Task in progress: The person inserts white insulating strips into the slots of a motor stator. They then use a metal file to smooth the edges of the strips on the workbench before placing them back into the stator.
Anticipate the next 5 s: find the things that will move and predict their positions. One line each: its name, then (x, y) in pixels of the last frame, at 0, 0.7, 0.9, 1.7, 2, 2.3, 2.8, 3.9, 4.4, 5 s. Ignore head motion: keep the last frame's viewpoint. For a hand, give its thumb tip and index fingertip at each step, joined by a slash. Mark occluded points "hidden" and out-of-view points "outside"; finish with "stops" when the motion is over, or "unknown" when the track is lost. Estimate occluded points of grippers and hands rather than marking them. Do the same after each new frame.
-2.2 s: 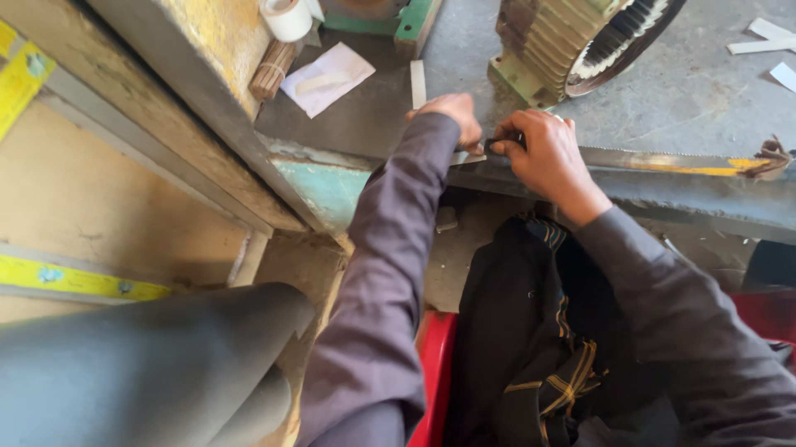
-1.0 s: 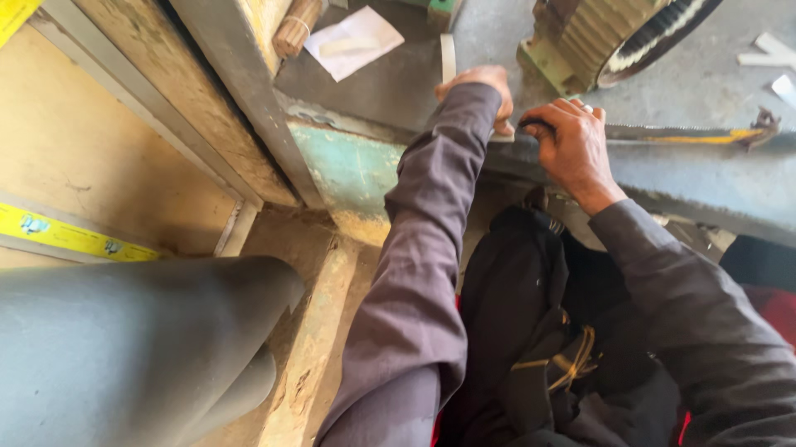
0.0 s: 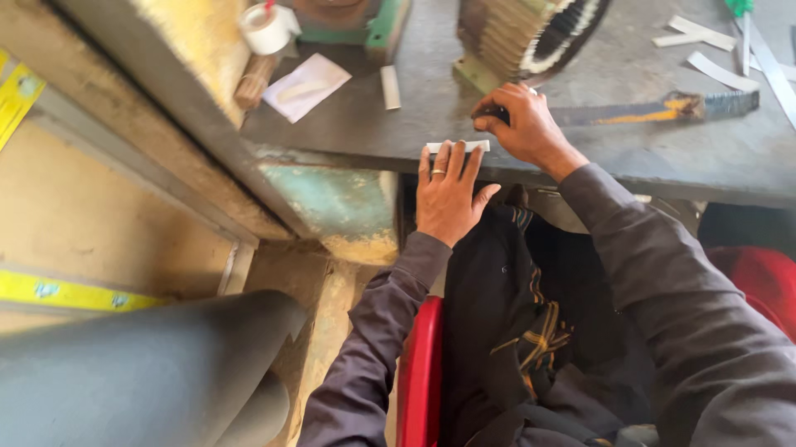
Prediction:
hacksaw blade with taped handle: (616, 114) (677, 96) (685, 101) (656, 97) (651, 112) (661, 119) (685, 119) (696, 132) stops
white insulating strip: (458, 147) (492, 139) (489, 137) (493, 139) (492, 139) (492, 134) (494, 136) (497, 144) stops
left hand: (498, 184)/(479, 144) (543, 178)/(527, 134) (542, 176)/(521, 132) (545, 169)/(522, 128) (542, 173)/(519, 131) (540, 173)/(519, 131) (552, 172)/(526, 132) (554, 184)/(527, 143) stops
right hand: (478, 124)/(480, 114) (515, 119)/(516, 109) (522, 119)/(521, 109) (521, 133)/(523, 120) (520, 127)/(520, 118) (521, 122)/(520, 113) (515, 122)/(519, 109) (526, 128)/(525, 116) stops

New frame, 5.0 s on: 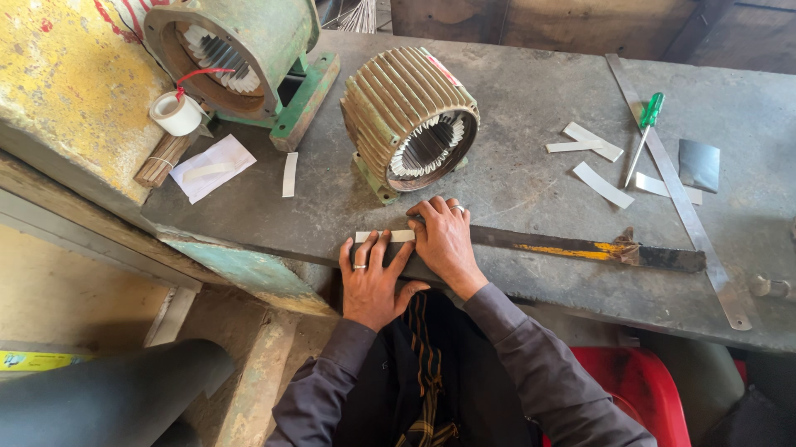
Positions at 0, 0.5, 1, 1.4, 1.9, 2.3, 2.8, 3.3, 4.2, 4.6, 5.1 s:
hacksaw blade with taped handle: (560, 247) (559, 247) (555, 242) (560, 243) (551, 247) (546, 240) (544, 238) (552, 235) (557, 234) (564, 246) (564, 246)
white insulating strip: (384, 236) (384, 236) (381, 237) (373, 235) (373, 233) (373, 233) (371, 237) (370, 261) (223, 160) stops
white insulating strip: (290, 174) (290, 174) (290, 174) (290, 174) (290, 174) (290, 174) (290, 174) (290, 174) (318, 165) (394, 252) (405, 282)
left hand: (429, 284)/(409, 240) (429, 284)/(408, 240) (425, 279)/(405, 236) (418, 277)/(397, 234) (416, 275)/(399, 236) (415, 274)/(396, 235) (413, 278)/(385, 235) (368, 272)/(375, 251) (313, 177)/(306, 175) (376, 256)/(386, 249) (410, 296)/(406, 270)
right hand: (411, 222)/(413, 213) (411, 222)/(413, 214) (411, 222)/(411, 211) (413, 217)/(415, 211) (407, 226)/(416, 217) (409, 217)/(414, 208) (408, 227)/(415, 218) (416, 224)/(423, 219) (419, 225)/(424, 219) (428, 249)/(430, 238) (439, 273)/(448, 251)

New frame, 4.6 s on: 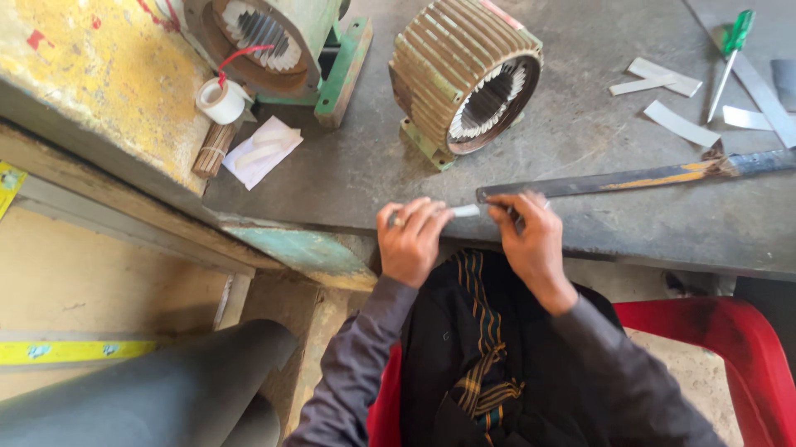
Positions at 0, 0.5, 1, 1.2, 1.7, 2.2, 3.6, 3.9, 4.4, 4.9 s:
hacksaw blade with taped handle: (637, 179) (637, 179) (637, 179) (637, 179) (643, 182) (632, 183) (623, 171) (626, 180) (620, 181) (615, 183)
white insulating strip: (458, 212) (477, 240) (501, 251) (504, 258) (470, 204) (473, 204) (474, 198) (461, 199) (437, 201) (438, 201)
left hand: (439, 218)/(449, 209) (485, 253)/(479, 226) (495, 256)/(494, 249) (499, 261)/(496, 253) (470, 204)/(464, 191) (467, 195)/(465, 181) (471, 188)/(470, 176) (457, 185)/(461, 170) (480, 237)/(468, 205) (479, 233)/(467, 203)
right hand: (493, 206)/(494, 194) (511, 228)/(520, 203) (510, 248)/(516, 240) (507, 255)/(521, 252) (490, 204)/(485, 180) (483, 202)/(477, 194) (478, 194)/(478, 183) (477, 197)/(477, 187) (475, 200)/(478, 187) (469, 190)/(473, 180)

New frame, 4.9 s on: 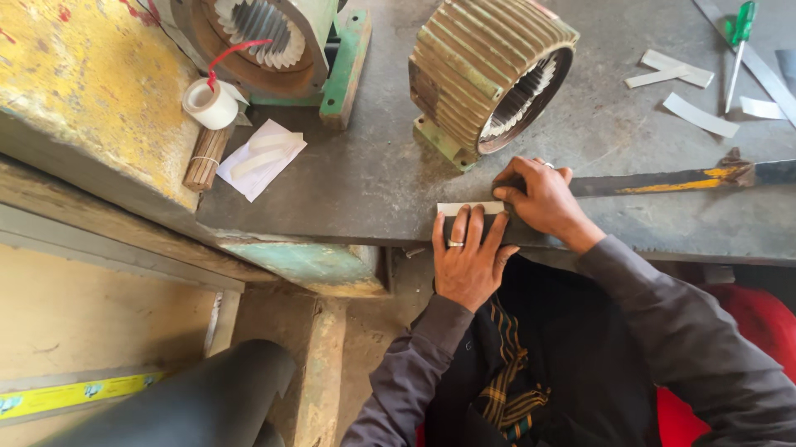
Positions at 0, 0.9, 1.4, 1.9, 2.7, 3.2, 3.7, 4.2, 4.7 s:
hacksaw blade with taped handle: (655, 183) (662, 177) (656, 175) (665, 183) (665, 184) (691, 195) stops
white insulating strip: (470, 209) (471, 205) (468, 205) (474, 210) (469, 209) (491, 255) (578, 297) (570, 321) (593, 311)
left hand: (518, 243)/(503, 210) (520, 239)/(505, 206) (518, 240)/(505, 208) (522, 245)/(492, 205) (520, 245)/(489, 206) (500, 277)/(508, 261) (555, 318)/(575, 309) (588, 312)/(587, 293) (587, 312)/(588, 306)
right hand: (498, 195)/(502, 183) (503, 191)/(508, 181) (506, 194)/(509, 186) (506, 202)/(510, 191) (503, 202)/(504, 190) (546, 222)/(540, 212) (572, 286)/(590, 241) (563, 302)/(580, 277) (594, 306)/(607, 299)

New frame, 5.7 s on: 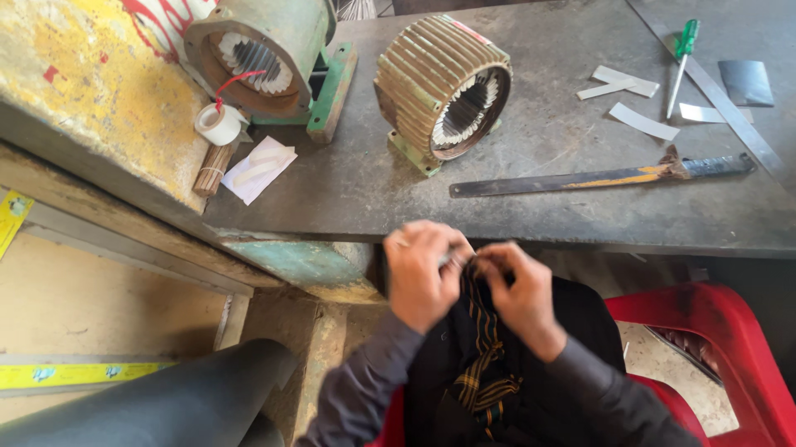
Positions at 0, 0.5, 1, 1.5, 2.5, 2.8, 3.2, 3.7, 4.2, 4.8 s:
hacksaw blade with taped handle: (603, 178) (608, 174) (593, 170) (589, 155) (579, 144) (584, 148) (586, 155) (585, 161) (590, 163) (598, 160)
white insulating strip: (471, 257) (445, 192) (452, 189) (448, 186) (446, 187) (420, 193) stops
left hand: (469, 249)/(462, 247) (443, 190)/(437, 189) (449, 186)/(446, 185) (441, 175)/(439, 173) (438, 170)/(434, 166) (453, 210)/(442, 197) (466, 218)/(449, 193) stops
right hand: (482, 262)/(484, 253) (463, 199)/(467, 182) (457, 188)/(450, 181) (465, 193)/(449, 184) (455, 181)/(449, 176) (456, 183)/(451, 180) (454, 188)/(455, 176) (447, 178)/(450, 165) (453, 178)/(456, 167) (458, 184)/(461, 175)

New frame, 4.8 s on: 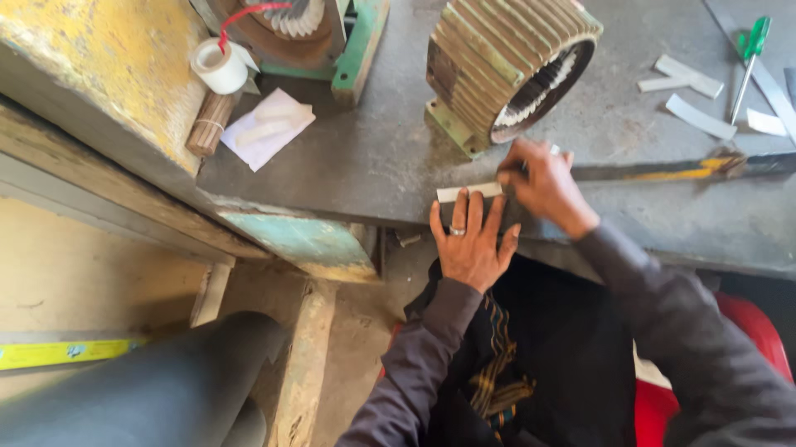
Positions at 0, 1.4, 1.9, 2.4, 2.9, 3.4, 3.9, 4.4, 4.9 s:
hacksaw blade with taped handle: (655, 170) (652, 174) (649, 185) stops
white insulating strip: (469, 191) (467, 191) (473, 198) (505, 251) (573, 268) (595, 295) (609, 308) (615, 319) (596, 298)
left hand: (517, 224)/(497, 193) (517, 222)/(486, 189) (514, 236)/(491, 192) (503, 251)/(498, 242) (575, 281)/(567, 264) (592, 309)/(592, 281) (597, 318)/(594, 289) (595, 326)/(597, 296) (581, 300)/(581, 286)
right hand: (503, 180)/(507, 171) (497, 181)/(499, 170) (500, 170)/(501, 164) (549, 278)/(542, 264) (584, 288)/(576, 282) (598, 312)/(610, 294) (603, 316)/(622, 294) (607, 330)/(625, 301) (607, 309)/(622, 296)

